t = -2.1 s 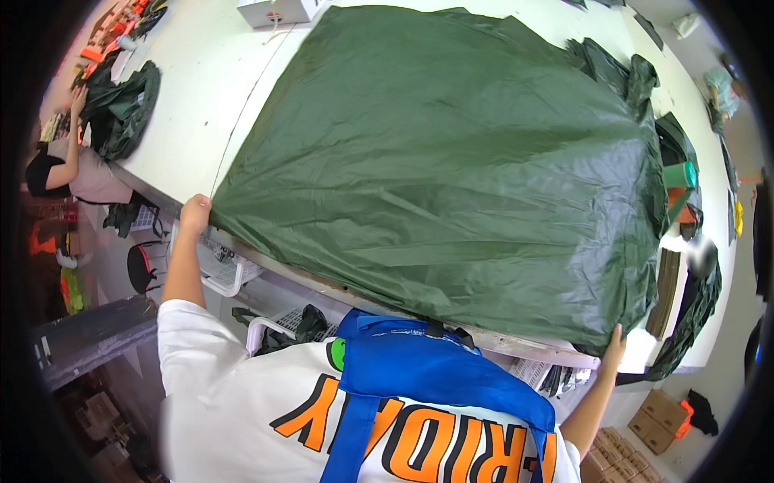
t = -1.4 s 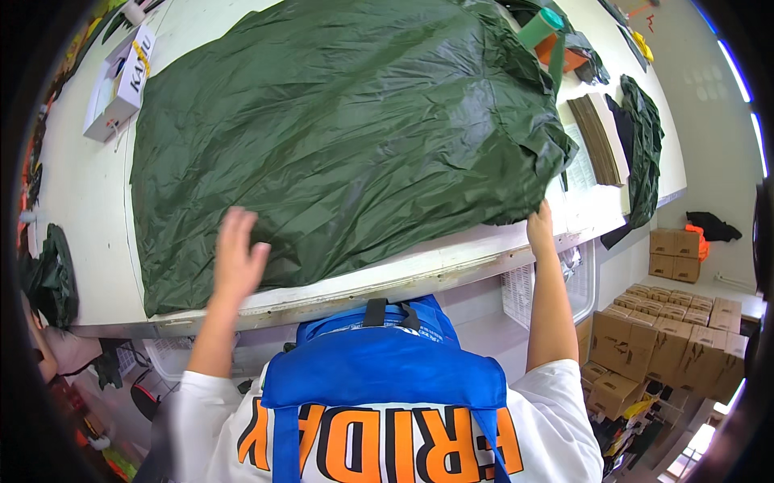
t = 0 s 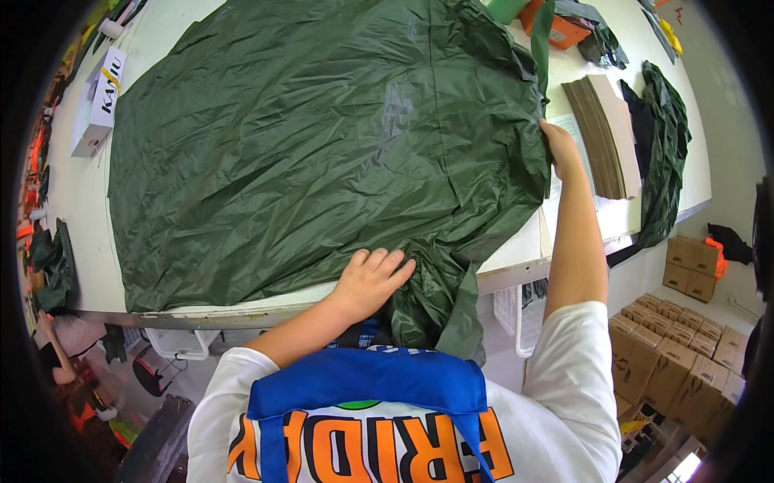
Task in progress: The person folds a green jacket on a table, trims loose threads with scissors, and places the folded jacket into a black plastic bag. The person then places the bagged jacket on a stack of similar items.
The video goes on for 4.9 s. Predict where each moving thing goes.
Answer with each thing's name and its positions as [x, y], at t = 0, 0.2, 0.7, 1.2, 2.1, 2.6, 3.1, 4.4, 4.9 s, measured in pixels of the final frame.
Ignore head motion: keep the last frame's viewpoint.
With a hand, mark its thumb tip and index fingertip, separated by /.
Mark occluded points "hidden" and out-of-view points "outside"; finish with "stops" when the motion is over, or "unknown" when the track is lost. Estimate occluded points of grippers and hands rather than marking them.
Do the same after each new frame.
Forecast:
dark green jacket: [333, 145] [332, 145] [342, 153] [336, 172] [334, 172] [321, 189] [312, 170] [256, 194] [255, 205]
left hand: [391, 278]/[411, 265] [402, 280]/[412, 273] [410, 302]/[420, 286] [436, 348]/[439, 311] [403, 306]/[416, 272] [404, 318]/[417, 290] [198, 188]/[184, 189] [213, 275]/[207, 261] [198, 288]/[183, 286]
right hand: [540, 122]/[537, 127] [531, 99]/[520, 110] [551, 136]/[567, 117] [518, 215]/[497, 197] [489, 399]/[485, 392] [338, 329]/[311, 277] [552, 174]/[542, 158] [386, 292]/[383, 248] [387, 238]/[397, 204]

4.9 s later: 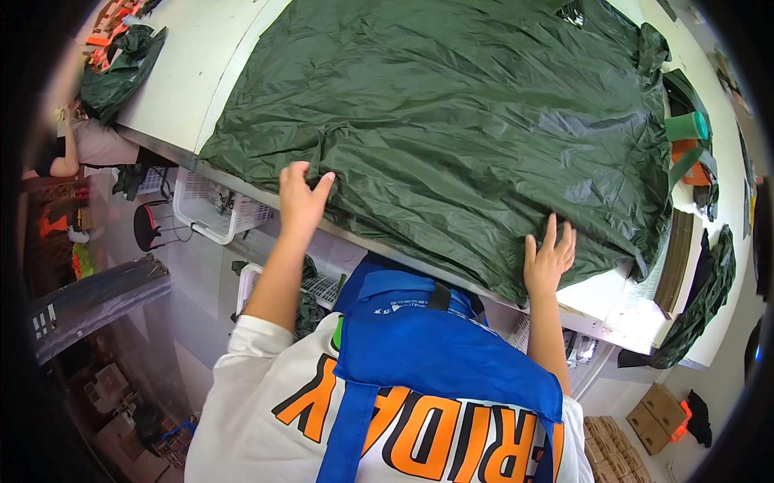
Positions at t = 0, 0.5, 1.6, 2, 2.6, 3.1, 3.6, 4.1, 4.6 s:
dark green jacket: [453, 139] [441, 138] [411, 135] [418, 132] [457, 114] [491, 131] [503, 137] [492, 131] [479, 141]
left hand: [324, 170]/[304, 158] [324, 160]/[312, 162] [211, 152]/[207, 152] [183, 166]/[182, 170] [414, 134]/[429, 103] [412, 135]/[426, 109] [503, 232]/[510, 232] [493, 233]/[492, 234] [477, 238]/[496, 230]
right hand: [530, 238]/[554, 217] [546, 225]/[570, 213] [543, 313]/[544, 289] [549, 321]/[543, 305] [596, 177]/[608, 167] [618, 241]/[618, 253] [542, 303]/[503, 285] [628, 247]/[629, 252] [624, 248]/[622, 259]

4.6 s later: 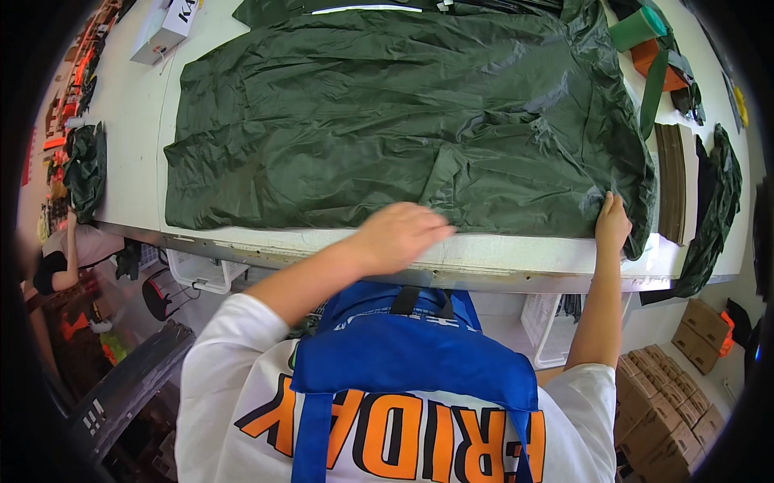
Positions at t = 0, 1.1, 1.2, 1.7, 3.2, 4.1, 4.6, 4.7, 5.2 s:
dark green jacket: [405, 133] [333, 135] [333, 134] [371, 152] [419, 139] [390, 146] [337, 159] [336, 162] [308, 159]
left hand: [425, 241]/[443, 227] [316, 165]/[312, 133] [309, 160]/[305, 130] [302, 99]/[301, 70] [440, 97]/[443, 73] [271, 98]/[245, 89] [314, 119]/[288, 105] [310, 110]/[275, 90] [305, 100]/[267, 63]
right hand: [609, 194]/[611, 205] [513, 147]/[521, 153] [513, 148]/[522, 155] [482, 182]/[493, 183] [608, 181]/[621, 140] [575, 164]/[585, 135] [339, 84]/[374, 49] [341, 93]/[365, 61] [357, 39]/[364, 36]

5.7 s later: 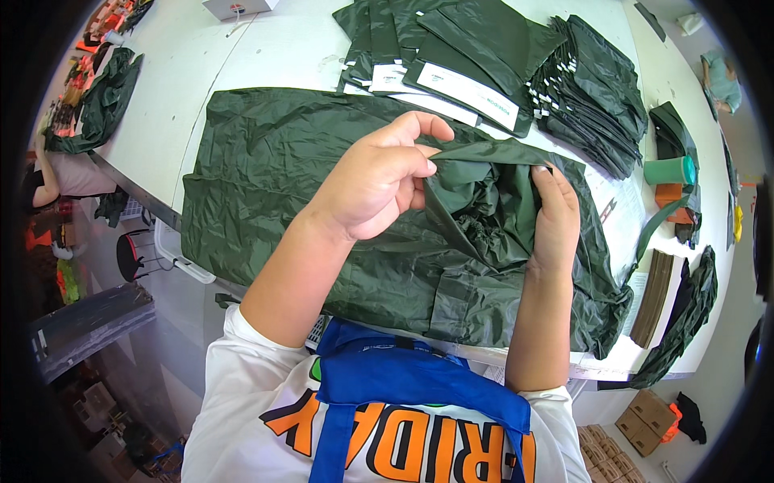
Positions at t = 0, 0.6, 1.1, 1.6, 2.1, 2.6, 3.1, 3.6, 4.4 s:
dark green jacket: [405, 229] [398, 225] [412, 218] [449, 208] [449, 224] [443, 228] [421, 223] [409, 210] [425, 215]
small red thread scissors: [606, 211] [606, 211] [606, 213] [606, 214] [546, 243] [549, 251] [595, 238] [612, 232] [612, 232]
left hand: [427, 163]/[451, 137] [427, 239]/[415, 200] [441, 236]/[444, 234] [472, 234]/[477, 194] [489, 217]/[485, 208] [480, 231]/[478, 218] [331, 154]/[339, 149] [325, 156]/[328, 156] [320, 162]/[329, 148]
right hand: [537, 165]/[519, 158] [560, 178]/[540, 171] [589, 167]/[583, 160] [610, 196]/[613, 200] [518, 256]/[545, 224] [529, 253]/[544, 243] [603, 196]/[618, 192] [571, 158]/[573, 164] [579, 263]/[565, 235]

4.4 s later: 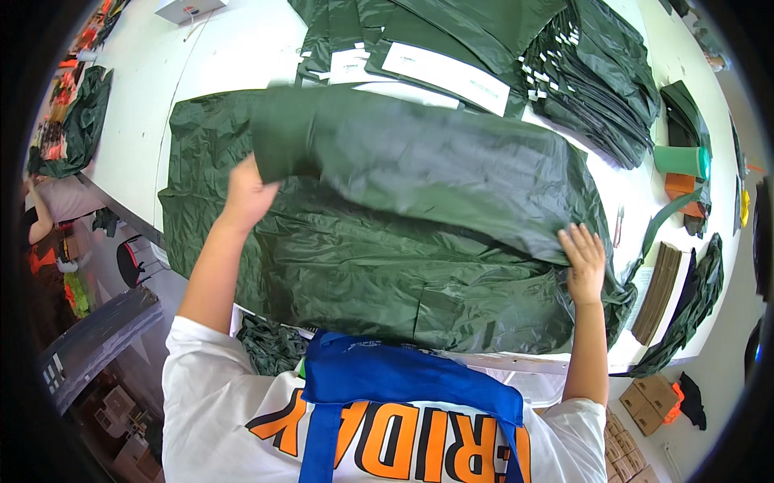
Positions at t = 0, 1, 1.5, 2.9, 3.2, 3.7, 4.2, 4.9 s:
dark green jacket: [399, 223] [375, 216] [378, 254] [383, 247] [381, 243] [369, 248] [313, 237] [325, 265]
left hand: [280, 174]/[287, 158] [310, 100]/[314, 83] [276, 293]/[272, 278] [340, 246]/[335, 215] [464, 205]/[454, 172] [328, 199]/[311, 171] [189, 239]/[178, 236] [120, 234]/[124, 217]
right hand: [579, 264]/[564, 233] [578, 161]/[580, 146] [527, 332]/[524, 329] [480, 210]/[490, 193] [509, 211]/[520, 222] [428, 268]/[453, 228] [438, 264]/[455, 230] [378, 326]/[416, 271]

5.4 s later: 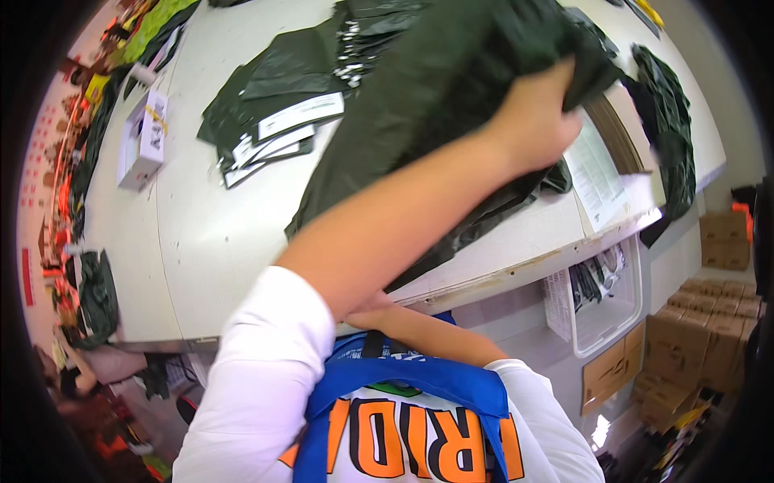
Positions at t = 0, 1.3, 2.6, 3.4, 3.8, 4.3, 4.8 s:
dark green jacket: [429, 133] [439, 187] [444, 217] [483, 207] [496, 202] [522, 195] [525, 194]
left hand: [587, 118]/[581, 70] [347, 303]/[358, 266] [327, 305]/[335, 273] [490, 193]/[505, 182] [508, 168]/[512, 155] [548, 144]/[543, 156] [550, 150]/[554, 154]
right hand: [331, 309]/[324, 285] [530, 95]/[538, 110] [578, 162]/[581, 172] [576, 195]/[570, 201] [578, 199]/[574, 197] [578, 203]/[578, 201] [578, 201]/[579, 201]

